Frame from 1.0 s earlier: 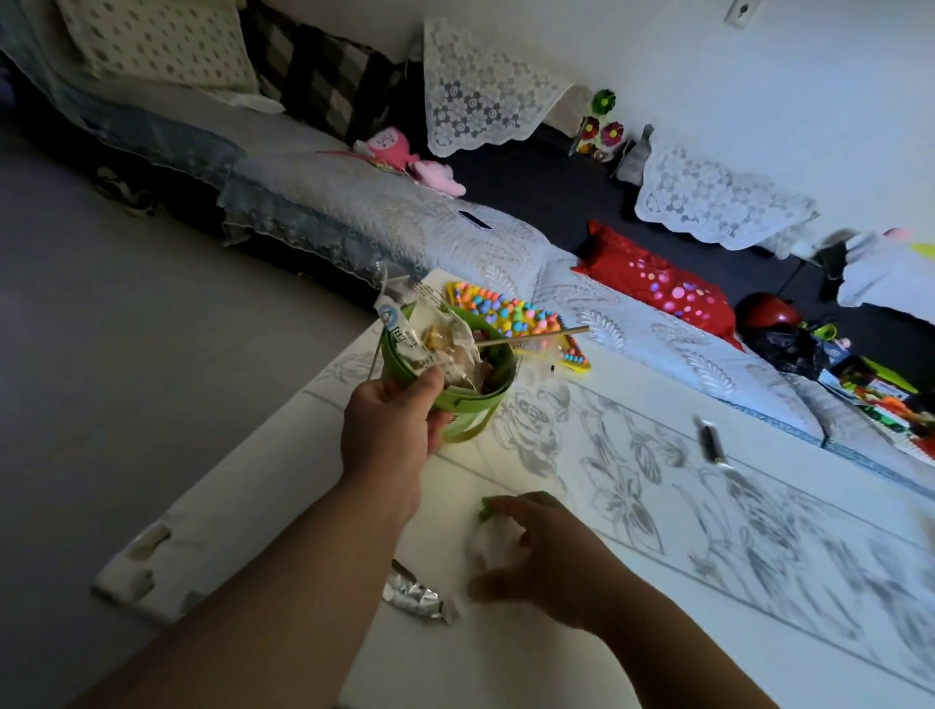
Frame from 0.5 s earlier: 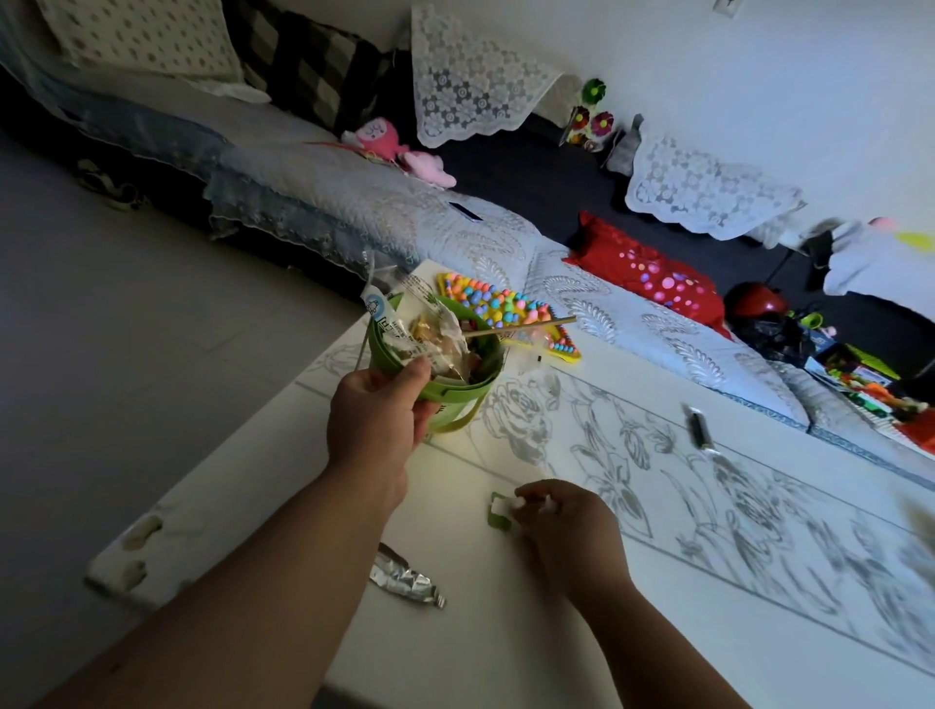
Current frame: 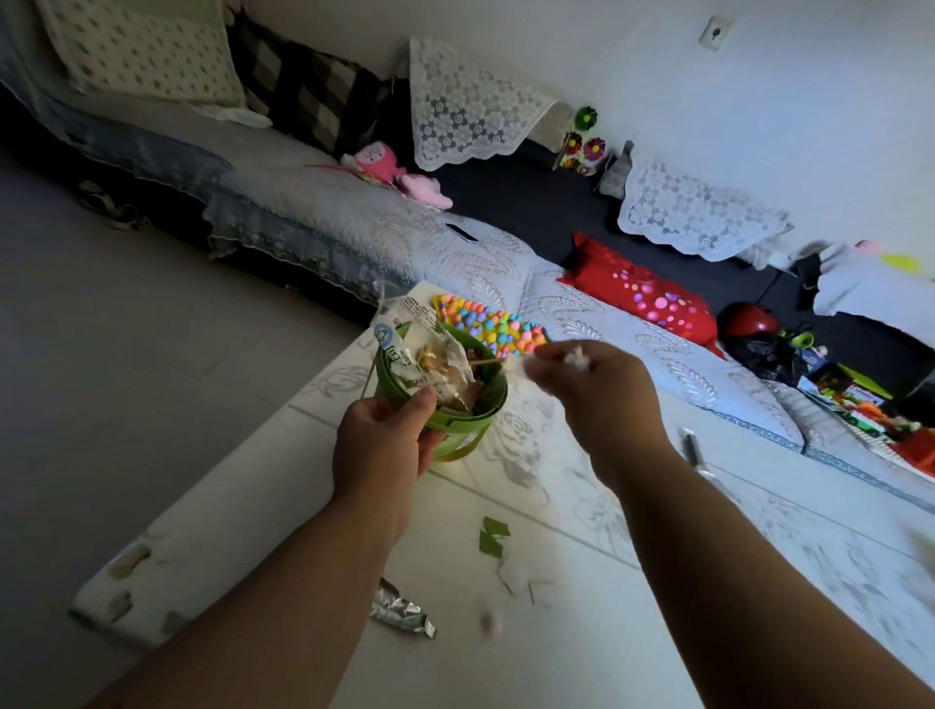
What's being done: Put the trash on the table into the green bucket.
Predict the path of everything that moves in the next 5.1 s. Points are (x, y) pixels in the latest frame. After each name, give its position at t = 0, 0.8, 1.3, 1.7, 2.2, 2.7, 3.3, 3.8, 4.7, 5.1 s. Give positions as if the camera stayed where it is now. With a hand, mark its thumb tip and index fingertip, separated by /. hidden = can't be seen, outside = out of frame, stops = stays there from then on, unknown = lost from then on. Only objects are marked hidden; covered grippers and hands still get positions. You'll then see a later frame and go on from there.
crumpled white tissue: (576, 358) (443, 368) (464, 375) (470, 376) (464, 376) (466, 378) (457, 373) (458, 381) (447, 372) (446, 372)
white paper scrap: (513, 575) (513, 575) (513, 575) (513, 575) (510, 567) (495, 537) (515, 510) hidden hidden hidden
left hand: (427, 380)/(419, 390) (428, 380)/(416, 389) (432, 381)/(423, 386) (437, 383)/(425, 386) (429, 381)/(420, 387) (433, 381)/(424, 387) (426, 383)/(416, 387) (435, 385)/(423, 392) (416, 376)/(406, 383) (412, 378)/(400, 384)
right hand: (525, 360)/(532, 362) (479, 367)/(440, 347) (528, 605)/(536, 551) (535, 596)/(558, 597) (492, 585)/(502, 543) (484, 552)/(490, 502) (500, 510)/(500, 513) (461, 363)/(460, 328) (480, 540)/(488, 520) (483, 542)/(495, 542)

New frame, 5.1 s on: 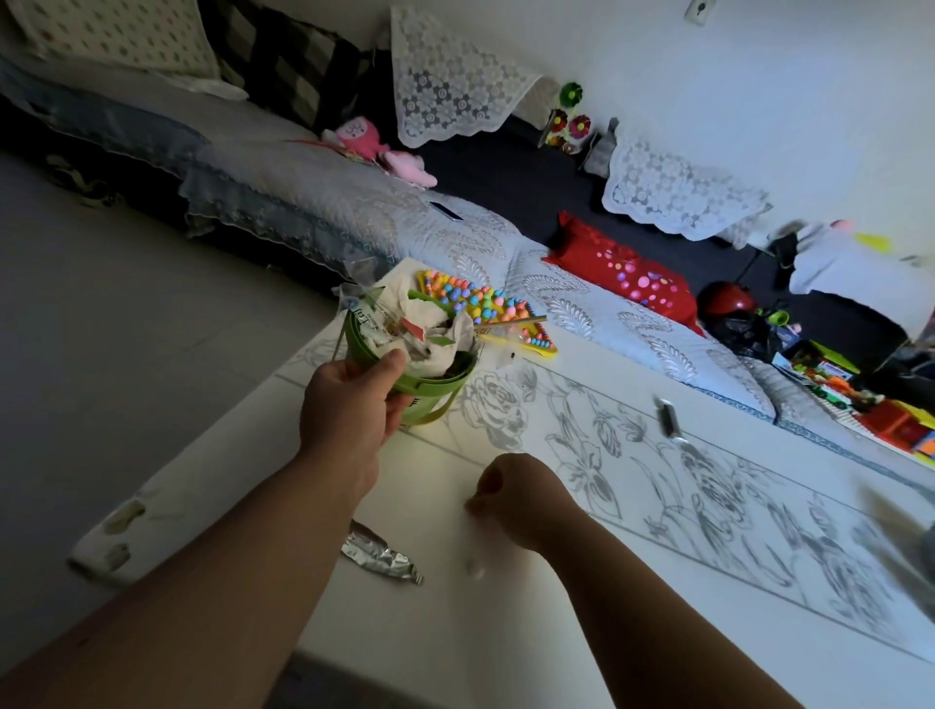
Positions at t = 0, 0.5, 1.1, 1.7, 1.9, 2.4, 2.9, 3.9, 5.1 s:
green bucket: (415, 377) (414, 380) (421, 377) (380, 363) (383, 363) (465, 390) (533, 405) (553, 466) (556, 468)
crumpled white tissue: (430, 338) (429, 340) (421, 342) (391, 318) (393, 318) (472, 350) (547, 385) (569, 449) (574, 449)
silver and red foil wrapper: (380, 554) (380, 554) (380, 554) (359, 530) (397, 518) (527, 331) (556, 348) (576, 418) (582, 420)
green paper scrap: hidden (480, 575) (430, 451) (382, 336) (384, 338) (467, 367) (536, 380) (555, 441) (558, 441)
left hand: (396, 343)/(386, 351) (397, 346)/(388, 353) (403, 345)/(391, 353) (359, 329)/(357, 336) (364, 329)/(359, 337) (449, 356)/(441, 366) (517, 369)/(505, 376) (541, 428)/(529, 437) (529, 430)/(505, 439)
right hand: (467, 500)/(479, 500) (467, 593)/(470, 580) (431, 322)/(441, 306) (353, 553)/(357, 519) (414, 518)/(413, 519) (530, 358)/(550, 361) (563, 338)/(568, 338) (667, 452)/(617, 456) (635, 485)/(620, 490)

